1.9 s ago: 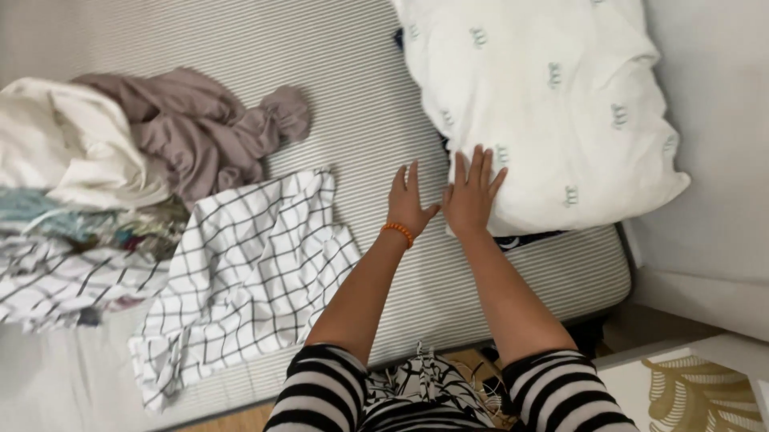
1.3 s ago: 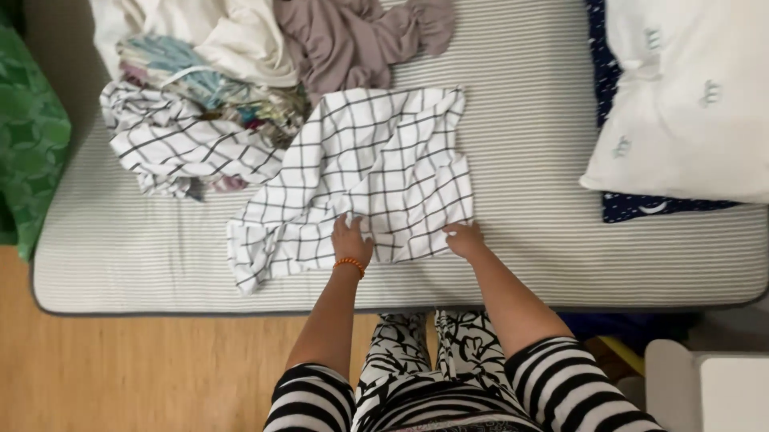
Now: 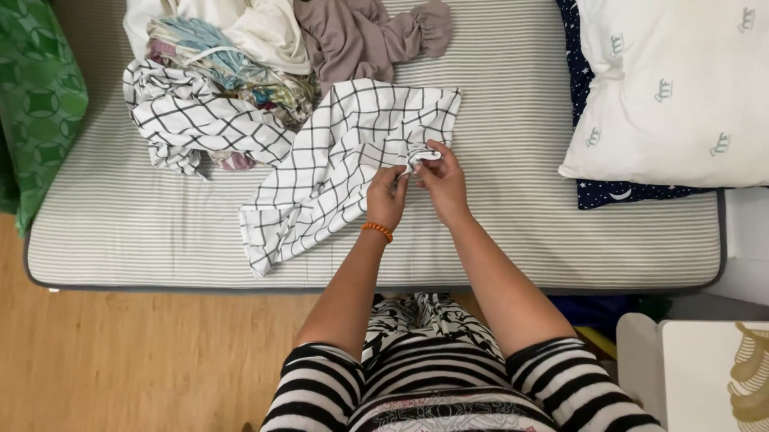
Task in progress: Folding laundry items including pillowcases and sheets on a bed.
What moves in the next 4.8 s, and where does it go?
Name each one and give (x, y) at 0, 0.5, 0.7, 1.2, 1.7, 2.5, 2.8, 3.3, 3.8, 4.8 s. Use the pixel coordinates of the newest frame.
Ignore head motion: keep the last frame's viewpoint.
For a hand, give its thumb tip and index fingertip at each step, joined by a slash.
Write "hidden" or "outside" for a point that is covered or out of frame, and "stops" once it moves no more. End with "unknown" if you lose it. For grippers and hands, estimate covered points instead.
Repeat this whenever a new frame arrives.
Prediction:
white pillowcase with black grid pattern: (348, 162) (354, 143) (389, 133) (404, 139) (422, 77) (392, 142) (394, 144) (408, 134) (414, 141) (405, 174)
left hand: (405, 176)/(403, 168) (345, 192)/(345, 179) (317, 189)/(313, 180) (321, 177)/(313, 161) (285, 155)/(294, 138) (365, 226)/(360, 204) (377, 211)/(370, 186) (386, 203)/(371, 171) (383, 227)/(369, 204) (299, 193)/(295, 189)
right hand: (418, 167)/(428, 142) (508, 126)/(505, 107) (540, 132)/(537, 118) (558, 124)/(559, 120) (610, 133)/(604, 115) (485, 183)/(486, 178) (483, 187)/(491, 185) (519, 184)/(521, 185) (494, 203)/(507, 184) (419, 192)/(413, 170)

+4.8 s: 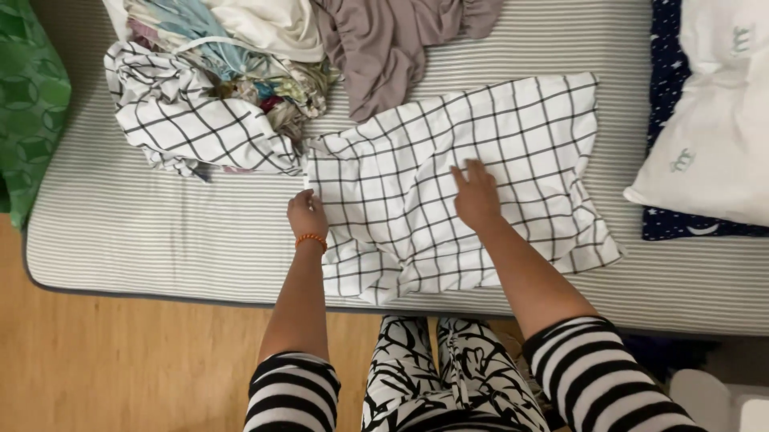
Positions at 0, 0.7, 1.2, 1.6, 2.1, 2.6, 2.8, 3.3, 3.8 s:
white pillowcase with black grid pattern: (447, 186) (462, 193) (472, 200) (482, 212) (475, 227) (470, 237) (462, 236) (432, 228) (341, 79)
left hand: (317, 197)/(313, 191) (334, 172)/(325, 182) (336, 178)/(334, 167) (358, 194)/(357, 185) (341, 194)/(322, 189) (359, 185)/(351, 194) (348, 185)/(320, 196) (232, 144)/(226, 165) outside/(74, 33)
right hand: (462, 194)/(456, 167) (401, 215)/(392, 197) (350, 173)/(352, 166) (361, 194)/(367, 196) (360, 181)/(373, 174) (365, 190)/(352, 172) (367, 202)/(360, 162) (481, 181)/(488, 169) outside

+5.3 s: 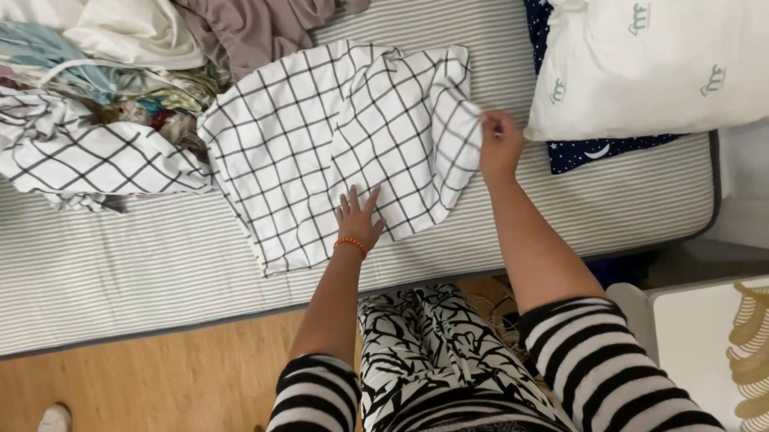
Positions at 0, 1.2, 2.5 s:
white pillowcase with black grid pattern: (336, 150) (348, 134) (342, 120)
left hand: (382, 223)/(375, 188) (376, 138)/(381, 96) (356, 162)/(368, 127)
right hand: (483, 123)/(485, 120) (455, 98)/(461, 78) (444, 4)/outside

